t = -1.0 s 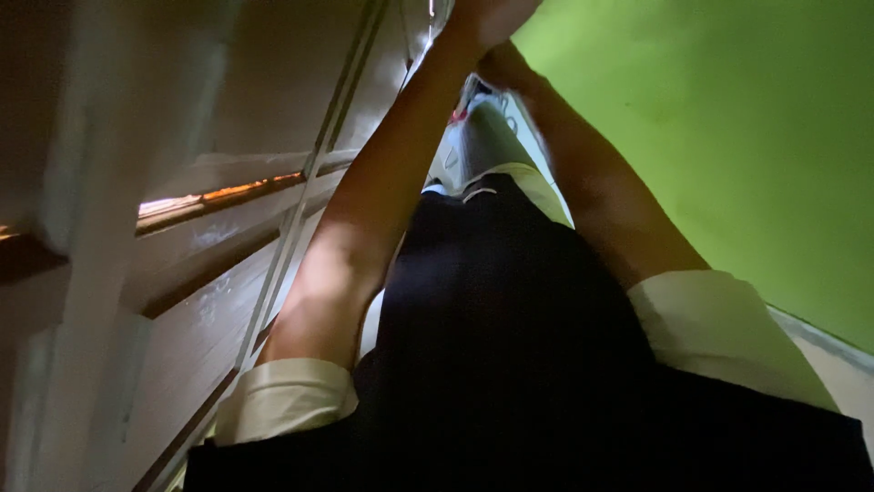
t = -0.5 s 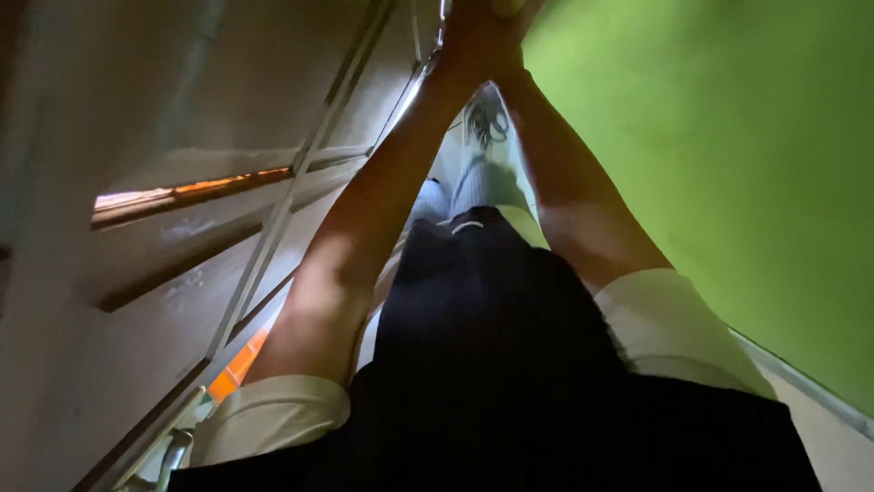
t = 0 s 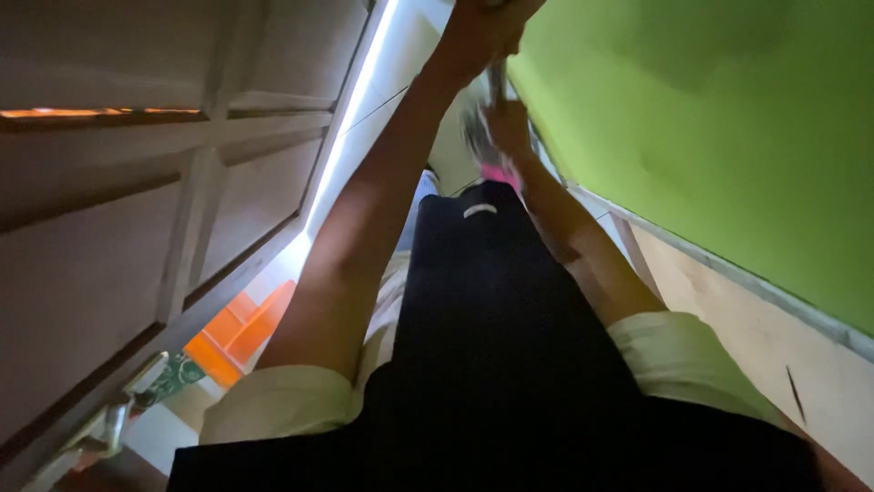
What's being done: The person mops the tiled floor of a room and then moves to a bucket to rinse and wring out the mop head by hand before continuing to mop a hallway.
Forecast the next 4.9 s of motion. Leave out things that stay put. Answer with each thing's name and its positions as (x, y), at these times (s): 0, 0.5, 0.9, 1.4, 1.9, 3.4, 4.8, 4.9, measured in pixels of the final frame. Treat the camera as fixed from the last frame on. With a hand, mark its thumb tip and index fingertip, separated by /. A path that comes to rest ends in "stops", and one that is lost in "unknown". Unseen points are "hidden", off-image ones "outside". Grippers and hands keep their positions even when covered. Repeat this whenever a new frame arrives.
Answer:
string mop with yellow-tipped handle: (497, 96) (491, 106) (524, 165) (531, 177) (492, 239) (610, 429) (230, 488) (224, 484)
left hand: (543, 13)/(517, 20) (548, 69)/(528, 65) (594, 132)/(577, 134) (584, 184)/(566, 181) (489, 281)/(479, 287) outside/(666, 485) (183, 459)/(188, 453) (180, 456)/(185, 448)
right hand: (479, 107)/(492, 114) (451, 74)/(463, 75) (502, 149)/(509, 145) (454, 145)/(455, 136) (481, 207)/(484, 200) (567, 371)/(567, 375) (155, 412)/(107, 423) (147, 402)/(97, 418)

